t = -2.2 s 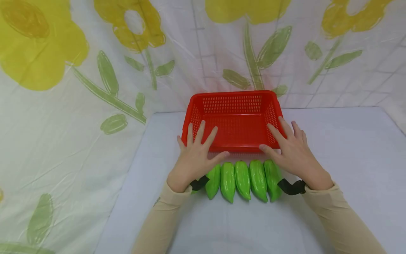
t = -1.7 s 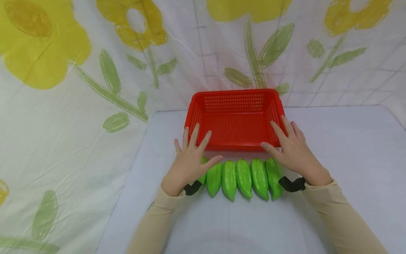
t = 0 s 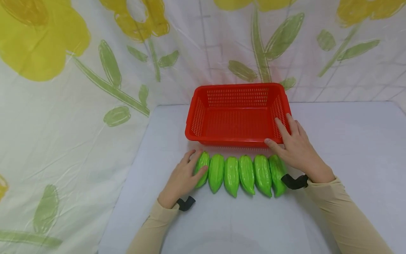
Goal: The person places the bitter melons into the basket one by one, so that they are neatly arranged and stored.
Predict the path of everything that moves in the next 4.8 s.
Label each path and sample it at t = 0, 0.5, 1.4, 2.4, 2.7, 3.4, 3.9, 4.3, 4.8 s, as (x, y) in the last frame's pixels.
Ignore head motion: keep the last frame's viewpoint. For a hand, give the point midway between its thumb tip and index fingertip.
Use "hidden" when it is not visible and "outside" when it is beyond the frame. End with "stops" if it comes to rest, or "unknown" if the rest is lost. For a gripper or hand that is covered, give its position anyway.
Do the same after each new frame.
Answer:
green bitter melon: (202, 170) (202, 169) (193, 164) (177, 140) (183, 132) (196, 112) (204, 101) (208, 99) (212, 103)
left hand: (202, 159) (202, 159) (192, 153) (175, 129) (181, 120) (196, 100) (205, 90) (210, 89) (214, 94)

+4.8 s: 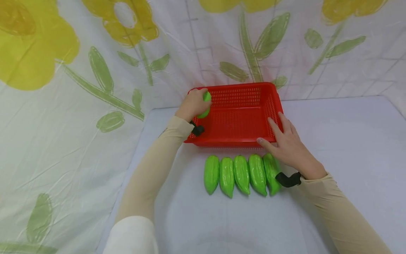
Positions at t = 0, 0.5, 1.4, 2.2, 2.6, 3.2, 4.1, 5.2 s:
green bitter melon: (204, 104) (207, 112) (205, 120) (202, 116) stops
left hand: (207, 95) (208, 108) (206, 116) (210, 109) (212, 102) (208, 108) (212, 161) (215, 169)

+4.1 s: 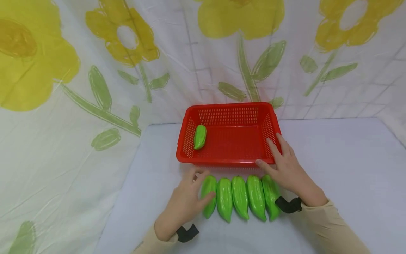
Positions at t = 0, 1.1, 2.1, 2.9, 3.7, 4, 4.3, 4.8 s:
green bitter melon: (208, 195) (208, 195) (210, 195) (207, 189) (209, 171) (211, 159) (215, 148) (219, 136)
left hand: (210, 183) (213, 191) (214, 192) (212, 187) (214, 169) (216, 156) (220, 144) (224, 131)

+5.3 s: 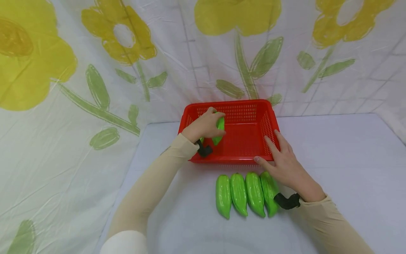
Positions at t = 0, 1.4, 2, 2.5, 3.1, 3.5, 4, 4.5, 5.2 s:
left hand: (223, 124) (217, 131) (216, 132) (218, 129) (223, 123) (225, 124) (225, 146) (225, 172) (228, 189)

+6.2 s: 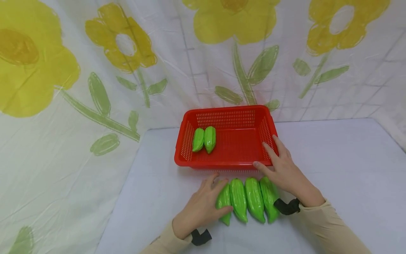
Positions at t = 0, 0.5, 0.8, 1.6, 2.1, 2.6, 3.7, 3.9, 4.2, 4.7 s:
green bitter melon: (223, 202) (223, 202) (223, 202) (224, 202) (223, 201) (222, 199) (218, 169) (218, 159) (220, 146) (221, 135)
left hand: (228, 194) (229, 194) (229, 195) (229, 197) (228, 196) (227, 193) (223, 165) (224, 154) (224, 142) (225, 129)

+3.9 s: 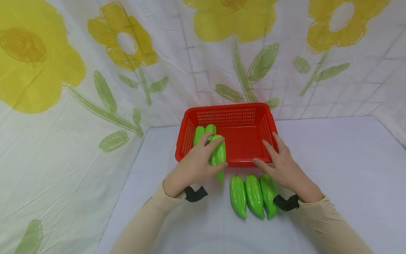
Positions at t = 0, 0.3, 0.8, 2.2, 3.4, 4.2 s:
green bitter melon: (218, 156) (220, 143) (221, 132) (223, 131) (223, 139) (225, 140)
left hand: (223, 151) (224, 140) (225, 127) (227, 127) (227, 134) (228, 131)

